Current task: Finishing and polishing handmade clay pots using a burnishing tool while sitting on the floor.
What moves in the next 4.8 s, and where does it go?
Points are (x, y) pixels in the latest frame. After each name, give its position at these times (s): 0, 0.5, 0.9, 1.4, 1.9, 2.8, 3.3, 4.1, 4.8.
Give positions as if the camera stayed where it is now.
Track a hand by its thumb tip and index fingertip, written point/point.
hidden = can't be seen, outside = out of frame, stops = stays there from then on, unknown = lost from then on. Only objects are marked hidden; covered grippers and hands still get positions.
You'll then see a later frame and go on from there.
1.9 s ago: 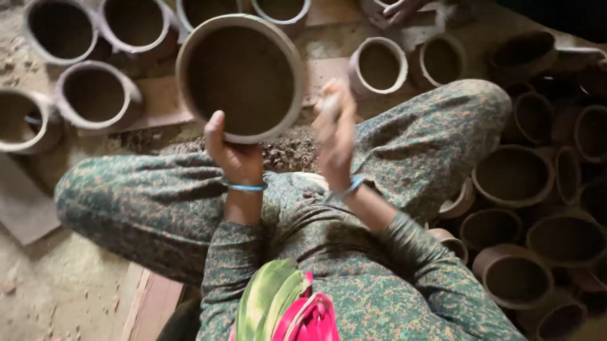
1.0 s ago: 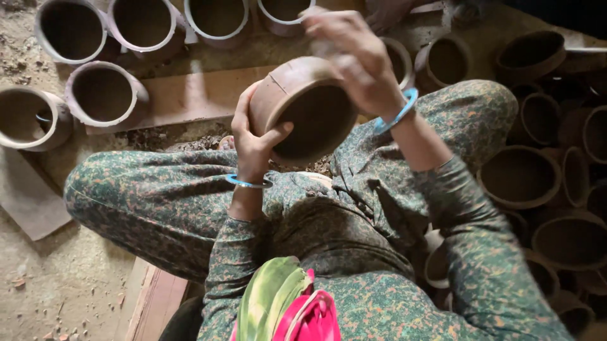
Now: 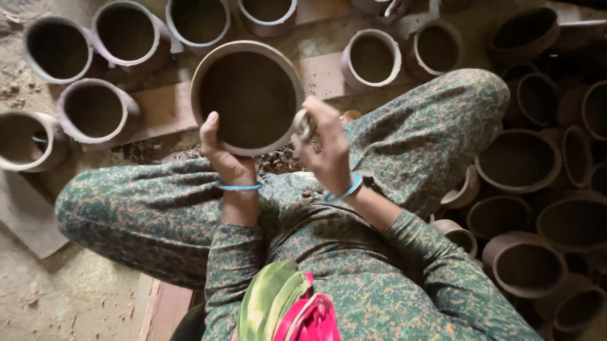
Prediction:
wide unfired clay pot: (248, 98) (299, 107) (261, 88) (259, 91) (276, 96) (282, 96) (288, 90) (265, 102) (270, 108)
small ring-shaped burnishing tool: (304, 125) (338, 63) (347, 53) (315, 93) (355, 66) (327, 48) (314, 71) (293, 109) (304, 92)
left hand: (213, 117)/(214, 95) (252, 121)/(257, 86) (226, 114)/(237, 96) (231, 118)/(229, 95) (248, 130)/(237, 96) (262, 139)/(238, 98) (275, 115)/(230, 93) (298, 118)/(289, 96) (310, 130)/(306, 106)
right hand: (296, 133)/(307, 104) (348, 55)/(326, 38) (352, 59)/(358, 19) (318, 100)/(316, 66) (348, 75)/(357, 42) (339, 48)/(325, 44) (342, 76)/(317, 64) (285, 122)/(292, 91) (292, 102)/(303, 80)

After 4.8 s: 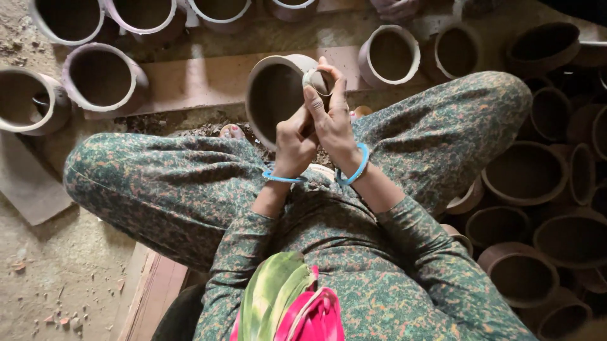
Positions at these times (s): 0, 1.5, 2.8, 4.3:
wide unfired clay pot: (283, 97) (295, 99) (298, 99) (295, 114)
small ring-shaped burnishing tool: (320, 82) (312, 111) (319, 118) (308, 81)
left hand: (321, 123)/(320, 97) (317, 130)/(320, 109) (315, 124)/(313, 96) (259, 104)/(316, 105)
right hand: (307, 92)/(319, 70) (309, 125)/(306, 85) (318, 134)/(320, 100) (295, 89)/(311, 66)

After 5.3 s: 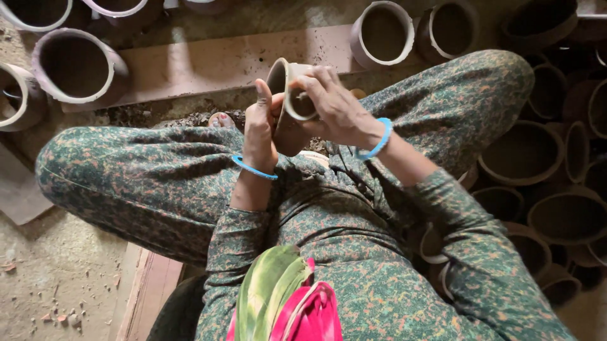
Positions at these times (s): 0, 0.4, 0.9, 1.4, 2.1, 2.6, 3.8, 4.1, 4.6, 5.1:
wide unfired clay pot: (292, 106) (284, 101) (283, 107) (276, 96) (300, 103) (300, 103) (313, 100) (317, 102) (273, 102) (271, 90)
small ring-shaped burnishing tool: (303, 103) (343, 103) (302, 103) (330, 112) (326, 82) (324, 62) (334, 52) (336, 49) (309, 106) (286, 114)
left hand: (255, 84)/(299, 92) (284, 94)/(283, 89) (265, 90)/(274, 86) (236, 84)/(251, 75) (283, 104)/(295, 102) (281, 102)/(293, 104) (286, 118)/(274, 138) (303, 119)/(298, 118) (241, 84)/(253, 76) (250, 84)/(263, 80)
right hand: (303, 123)/(294, 81) (332, 116)/(339, 81) (298, 123)/(293, 80) (318, 118)/(332, 89) (314, 47)/(309, 35) (323, 58)/(325, 46) (343, 58)/(319, 57) (344, 47)/(321, 48) (298, 114)/(306, 78) (275, 124)/(274, 92)

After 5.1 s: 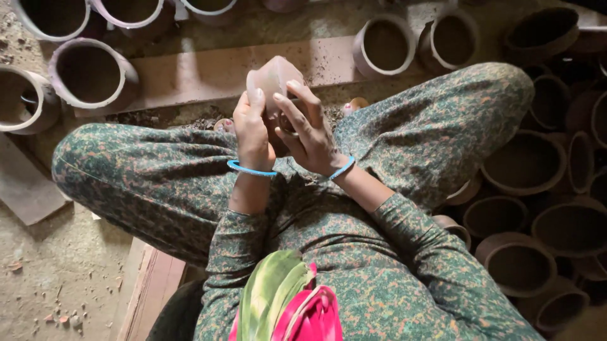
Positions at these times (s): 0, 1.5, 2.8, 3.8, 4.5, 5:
wide unfired clay pot: (276, 95) (273, 103) (275, 89) (281, 97) (308, 109) (319, 109)
small ring-shaped burnishing tool: (289, 118) (282, 75) (295, 144) (311, 144) hidden hidden
left hand: (255, 89)/(268, 85) (260, 94)/(270, 87) (225, 91)/(243, 73) (230, 92)/(247, 74) (291, 118)/(298, 97) (304, 119)/(314, 100)
right hand: (279, 128)/(279, 97) (275, 82)/(278, 45) (290, 152)/(292, 123) (306, 145)/(310, 120) (324, 88)/(307, 86) (341, 72)/(327, 66)

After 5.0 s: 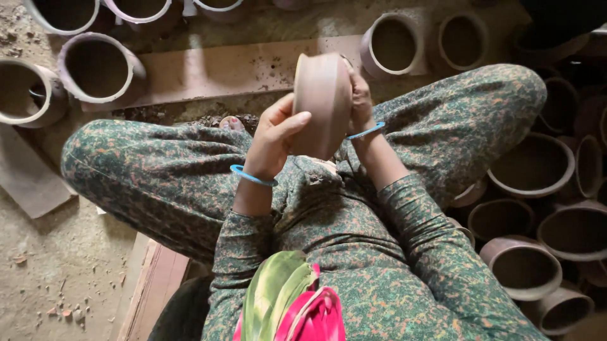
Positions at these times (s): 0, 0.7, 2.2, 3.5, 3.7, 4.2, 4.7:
wide unfired clay pot: (321, 105) (302, 113) (294, 111) (276, 100) (280, 98) (284, 103) (284, 102)
small ring-shaped burnishing tool: hidden (301, 109) (317, 113) (315, 129) (295, 127) (297, 69) hidden
left hand: (305, 115)/(315, 96) (264, 93)/(296, 94) (277, 100)/(285, 91) (236, 94)/(245, 81) (253, 94)/(263, 81) (272, 104)/(278, 95) (243, 93)/(290, 82)
right hand: (343, 67)/(328, 61) (289, 123)/(291, 85) (310, 129)/(310, 89) (303, 137)/(315, 104) (285, 134)/(293, 99) (298, 74)/(300, 44) (279, 121)/(282, 89)

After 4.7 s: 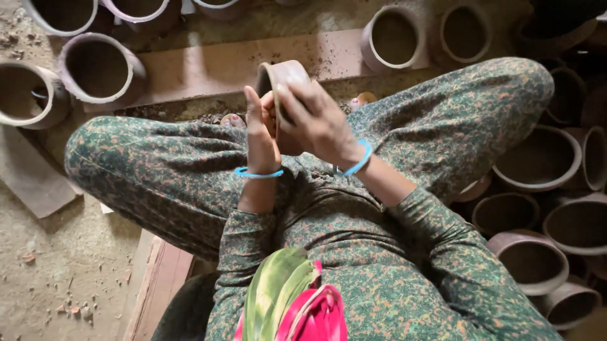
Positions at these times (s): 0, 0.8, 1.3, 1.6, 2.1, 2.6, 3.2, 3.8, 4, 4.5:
wide unfired clay pot: (285, 100) (284, 101) (283, 104) (280, 98) (292, 106) (288, 108) (289, 107) (282, 101) (291, 111) (300, 115)
small ring-shaped burnishing tool: hidden hidden (284, 84) (292, 153) (304, 58) (295, 86) (297, 72) (296, 160) (304, 124) (312, 92)
left hand: (242, 92)/(290, 81) (231, 89)/(290, 84) (246, 93)/(298, 102) (210, 92)/(275, 74) (243, 94)/(301, 93) (239, 95)/(296, 88) (239, 97)/(294, 90) (221, 95)/(285, 83) (245, 94)/(302, 96) (244, 97)/(299, 102)
right hand: (280, 120)/(281, 87) (285, 128)/(284, 98) (282, 95)/(283, 74) (299, 159)/(293, 128) (301, 74)/(302, 41) (294, 102)/(294, 67) (295, 90)/(296, 56) (295, 167)/(289, 139) (297, 140)/(296, 99) (307, 94)/(308, 75)

